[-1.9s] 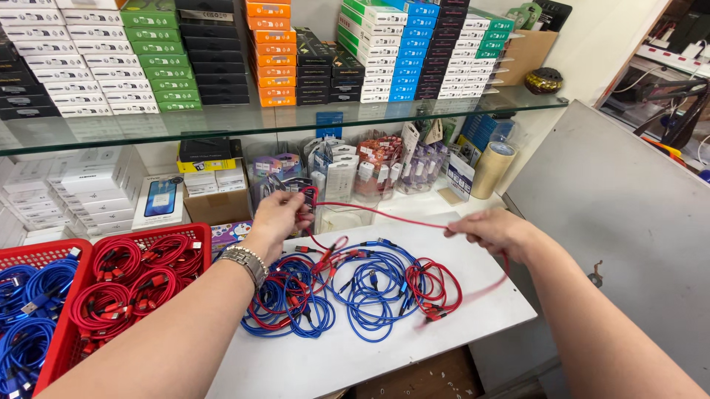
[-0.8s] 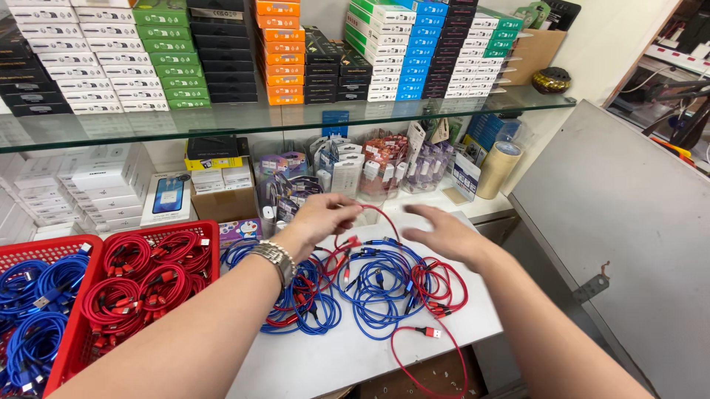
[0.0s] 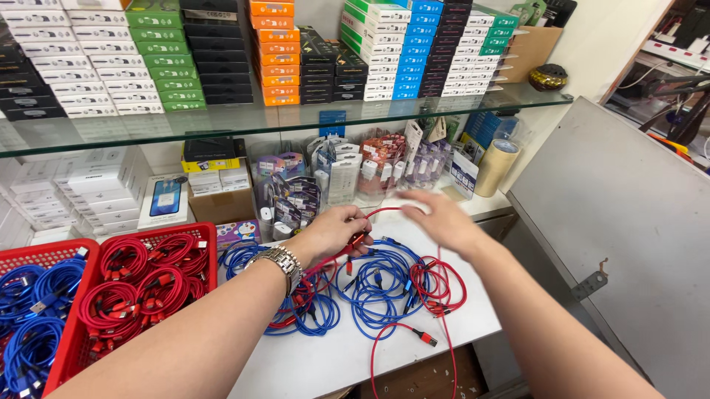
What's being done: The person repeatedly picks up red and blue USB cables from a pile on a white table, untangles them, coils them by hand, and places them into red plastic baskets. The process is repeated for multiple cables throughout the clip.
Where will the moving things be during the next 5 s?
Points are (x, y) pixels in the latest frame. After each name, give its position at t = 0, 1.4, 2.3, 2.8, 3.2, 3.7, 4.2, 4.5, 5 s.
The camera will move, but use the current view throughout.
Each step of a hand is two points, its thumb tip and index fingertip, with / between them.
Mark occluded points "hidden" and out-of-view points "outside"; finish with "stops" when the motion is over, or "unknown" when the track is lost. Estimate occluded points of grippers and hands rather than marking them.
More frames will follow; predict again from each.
red braided USB cable: (372, 216) (375, 201) (356, 200) (335, 199) (341, 186) (339, 233) (352, 216) (327, 209) (357, 224)
left hand: (365, 222)/(368, 231) (360, 199)/(364, 205) (342, 198)/(349, 216) (319, 142)/(336, 150) (324, 162)/(341, 166) (341, 227)/(348, 241) (352, 177)/(365, 188) (332, 180)/(344, 186) (357, 192)/(367, 216)
right hand: (405, 211)/(402, 200) (403, 214)/(388, 229) (401, 193)/(392, 197) (347, 250)/(331, 253) (389, 231)/(379, 232) (368, 232)/(358, 244) (379, 233)/(367, 239) (339, 284)/(328, 302) (403, 186)/(399, 195)

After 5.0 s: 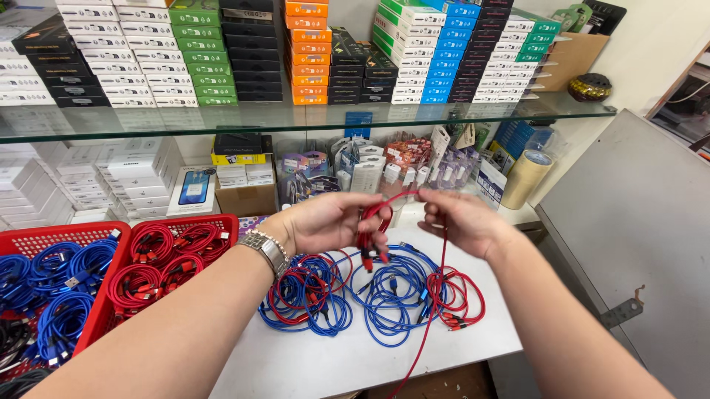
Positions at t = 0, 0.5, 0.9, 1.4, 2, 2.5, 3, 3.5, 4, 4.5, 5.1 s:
red braided USB cable: (374, 225) (343, 214) (366, 236) (353, 206) (364, 233) (350, 198) (359, 245) (351, 209) (332, 197) (358, 223) (382, 230)
left hand: (377, 193)/(384, 217) (360, 190)/(369, 201) (380, 215)/(386, 236) (356, 179)/(372, 194) (376, 207)/(382, 230) (345, 165)/(362, 179) (379, 219)/(379, 240) (348, 171)/(361, 184) (339, 181)/(341, 193) (367, 201)/(372, 215) (383, 233)/(391, 214)
right hand: (424, 190)/(418, 199) (361, 254)/(343, 268) (424, 207)/(414, 213) (358, 264)/(341, 277) (423, 218)/(413, 224) (359, 263)/(345, 277) (408, 214)/(403, 224) (360, 246)/(356, 250) (354, 223)/(352, 219) (370, 210)/(370, 193) (392, 219)/(391, 220)

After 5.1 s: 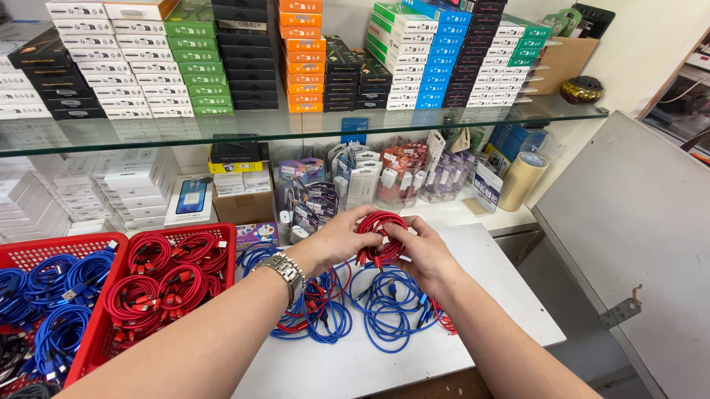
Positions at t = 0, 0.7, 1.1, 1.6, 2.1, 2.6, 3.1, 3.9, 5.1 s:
red braided USB cable: (380, 236) (360, 241) (284, 249) (193, 235) (197, 240) (187, 238) (199, 243) stops
red braided USB cable: (309, 297) (309, 297) (309, 297) (309, 297) (309, 297) (309, 297) (309, 297) (310, 288) (345, 223)
left hand: (381, 239)/(388, 219) (345, 227)/(342, 230) (263, 246)/(259, 242) (165, 240)/(161, 234) (170, 250)/(172, 249) (168, 237)/(175, 237) (243, 238)/(247, 235) (301, 277)/(279, 265) (337, 164)/(350, 171)
right hand: (390, 225)/(389, 226) (375, 235)/(371, 236) (298, 243)/(296, 242) (213, 227)/(211, 223) (208, 237)/(208, 227) (197, 233)/(203, 222) (259, 246)/(263, 236) (367, 272)/(366, 273) (361, 223)/(352, 228)

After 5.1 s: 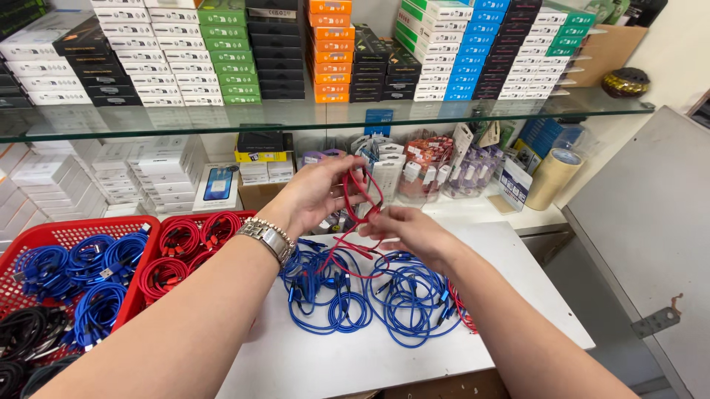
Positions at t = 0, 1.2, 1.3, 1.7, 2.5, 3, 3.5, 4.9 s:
red braided USB cable: (357, 216) (373, 179) (374, 180) (383, 174) (354, 202) (346, 187) (362, 201) (314, 174)
left hand: (350, 156)/(363, 164) (312, 170)/(330, 154) (303, 174)/(324, 157) (329, 182)/(343, 206) (355, 173)/(359, 188) (333, 174)/(334, 181) (355, 192)/(351, 195) (286, 172)/(289, 182)
right hand: (371, 217)/(363, 222) (495, 186)/(482, 196) (484, 197)/(471, 208) (500, 154)/(483, 161) (366, 228)/(371, 242) (390, 170)/(382, 181) (396, 189)/(408, 187) (406, 264)/(413, 274)

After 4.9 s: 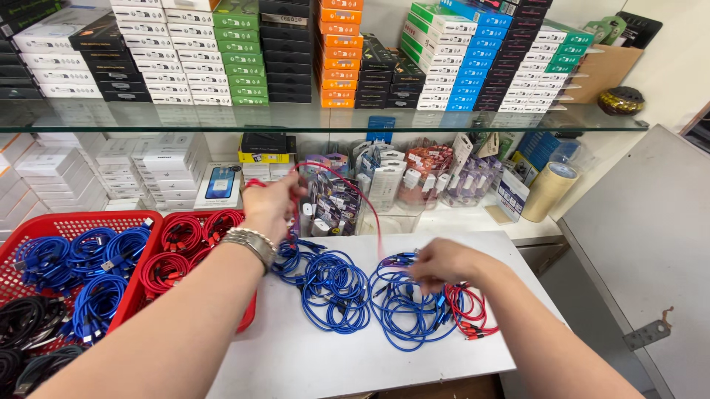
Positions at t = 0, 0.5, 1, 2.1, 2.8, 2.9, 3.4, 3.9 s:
red braided USB cable: (322, 177) (349, 193) (307, 246) (340, 191) (382, 189) (381, 189) (381, 172) (320, 191)
left hand: (296, 173)/(299, 183) (343, 197)/(343, 203) (303, 186)/(317, 196) (271, 157)/(292, 164) (360, 196)/(373, 215) (358, 196)/(376, 215) (356, 170)/(368, 187) (324, 150)/(336, 157)
right hand: (409, 269)/(416, 279) (414, 206)/(412, 201) (417, 309)/(408, 284) (418, 229)/(408, 233) (421, 168)/(416, 177) (410, 177)/(406, 188) (439, 171)/(428, 167) (335, 254)/(313, 262)

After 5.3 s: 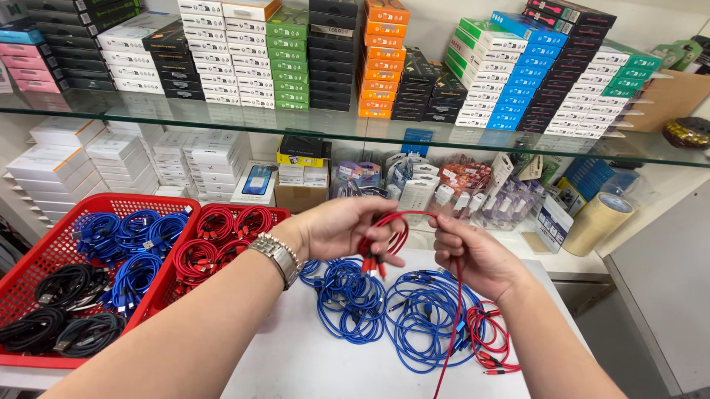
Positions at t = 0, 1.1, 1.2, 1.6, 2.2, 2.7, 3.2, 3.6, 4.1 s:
red braided USB cable: (384, 235) (405, 207) (392, 197) (369, 242) (380, 194) (377, 248) (364, 221) (361, 240) (385, 237)
left hand: (394, 204)/(396, 230) (396, 174)/(404, 188) (390, 168)/(405, 176) (390, 224)/(373, 253) (384, 156)/(401, 168) (397, 214)/(379, 249) (375, 187)/(384, 201) (374, 210)/(372, 243) (381, 232)/(382, 240)
right hand: (444, 216)/(435, 225) (419, 242)/(401, 242) (396, 248)/(378, 253) (419, 231)/(403, 239) (389, 259)/(373, 265) (444, 228)/(439, 234) (361, 270)/(349, 271) (378, 234)/(378, 228) (405, 224)/(404, 227)

